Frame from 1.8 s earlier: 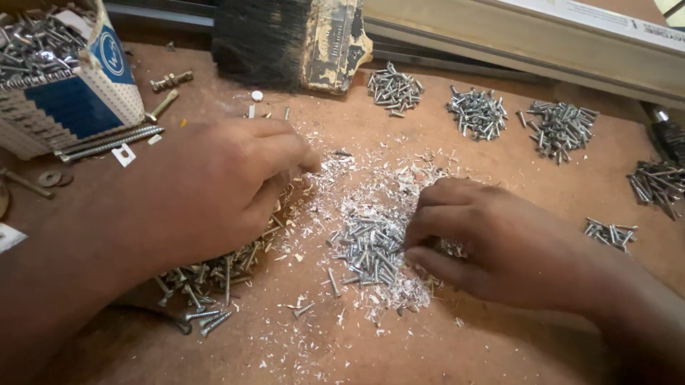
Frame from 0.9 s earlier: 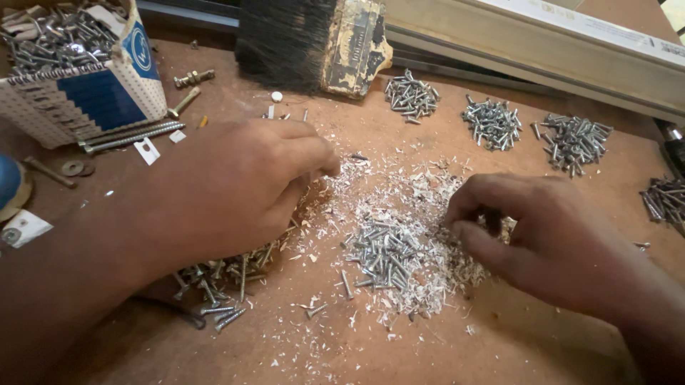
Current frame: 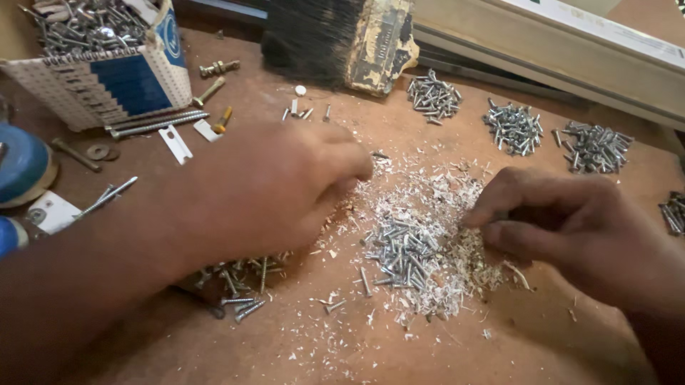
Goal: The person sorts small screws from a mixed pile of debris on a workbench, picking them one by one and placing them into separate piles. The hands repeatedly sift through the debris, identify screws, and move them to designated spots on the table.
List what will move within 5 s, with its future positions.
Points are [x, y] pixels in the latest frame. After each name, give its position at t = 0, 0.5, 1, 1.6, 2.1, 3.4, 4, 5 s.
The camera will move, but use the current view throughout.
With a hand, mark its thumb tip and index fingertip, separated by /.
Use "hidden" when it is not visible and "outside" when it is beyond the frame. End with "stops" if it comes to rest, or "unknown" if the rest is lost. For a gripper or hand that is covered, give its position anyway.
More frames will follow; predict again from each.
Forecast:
small silver screw: hidden hidden hidden hidden hidden [428, 238] [408, 238] [395, 245]
left hand: [339, 195]/[353, 178] [360, 252]/[359, 238] [352, 219]/[366, 211] [349, 215]/[368, 206] [389, 219]/[355, 201] [395, 247]/[411, 230] [396, 250]/[412, 233] [392, 268]/[400, 249]
right hand: [499, 238]/[477, 226] [413, 222]/[409, 208] [437, 235]/[430, 224] [448, 246]/[430, 229] [444, 258]/[436, 239] [450, 236]/[431, 228] [426, 263]/[419, 243] [410, 268]/[408, 257]

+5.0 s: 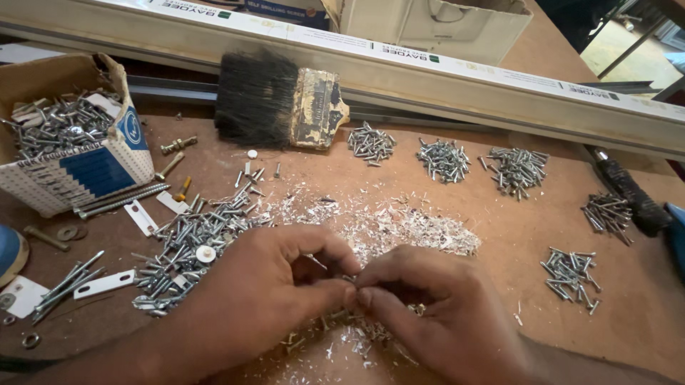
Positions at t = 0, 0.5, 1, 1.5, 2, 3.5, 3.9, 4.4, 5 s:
small silver screw: [350, 279] [358, 298] hidden hidden hidden hidden hidden hidden hidden
bunch of small silver screws: hidden hidden hidden hidden hidden hidden [414, 260] [428, 282] [430, 260]
left hand: [348, 301]/[355, 282] [354, 301]/[362, 290] [298, 224]/[298, 207] [323, 237]/[323, 221] [354, 322]/[370, 277] [342, 323]/[337, 305] [348, 319]/[352, 300] [341, 310]/[344, 294] [325, 328]/[335, 313]
right hand: [367, 298]/[364, 288] [376, 303]/[371, 291] [541, 164]/[547, 150] [541, 141]/[548, 131] [415, 306]/[398, 287] [410, 299]/[408, 287] [411, 268]/[397, 271] [388, 297]/[386, 299] [379, 298]/[380, 288]

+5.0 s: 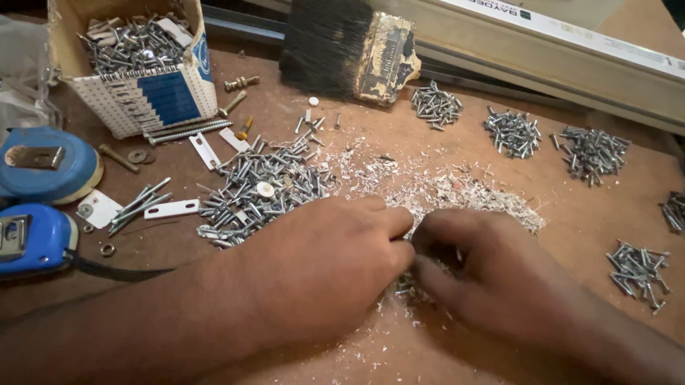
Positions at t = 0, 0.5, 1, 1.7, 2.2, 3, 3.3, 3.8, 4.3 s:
bunch of small silver screws: [484, 235] [488, 217] [487, 217] [487, 217] [501, 205] hidden hidden hidden hidden
left hand: [374, 284]/[384, 271] [380, 223]/[419, 208] [386, 200]/[396, 189] [441, 211]/[420, 199] [371, 242]/[360, 234] [363, 241]/[367, 229] [368, 239]/[368, 229] [396, 215]/[394, 206] [383, 206]/[380, 202]
right hand: [425, 265]/[425, 255] [444, 222]/[443, 236] [423, 217]/[423, 213] [486, 170]/[467, 216] [544, 147]/[471, 187] [584, 235]/[561, 235] [635, 144]/[620, 136] [613, 150]/[594, 125] [470, 207]/[462, 194]

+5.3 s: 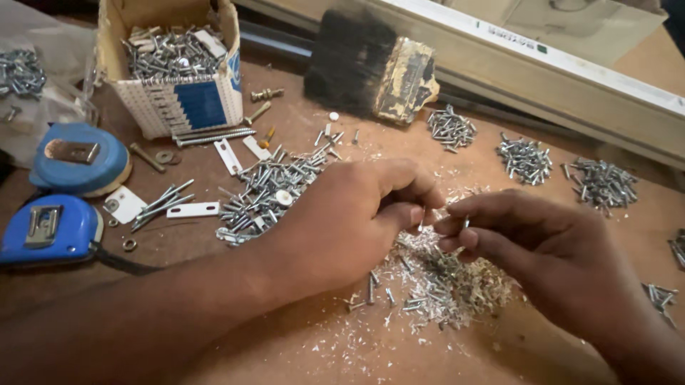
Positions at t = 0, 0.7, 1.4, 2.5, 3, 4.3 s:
small silver screw: [421, 224] [404, 255] hidden hidden hidden hidden
left hand: [416, 215]/[430, 206] [398, 259]/[396, 246] [382, 264]/[388, 247] [376, 247]/[377, 220] [393, 242]/[388, 221] [417, 277]/[411, 269]
right hand: [474, 239]/[456, 217] [413, 267]/[412, 255] [423, 276]/[423, 257] [661, 298]/[643, 292] [524, 304]/[497, 229] [467, 278]/[468, 267]

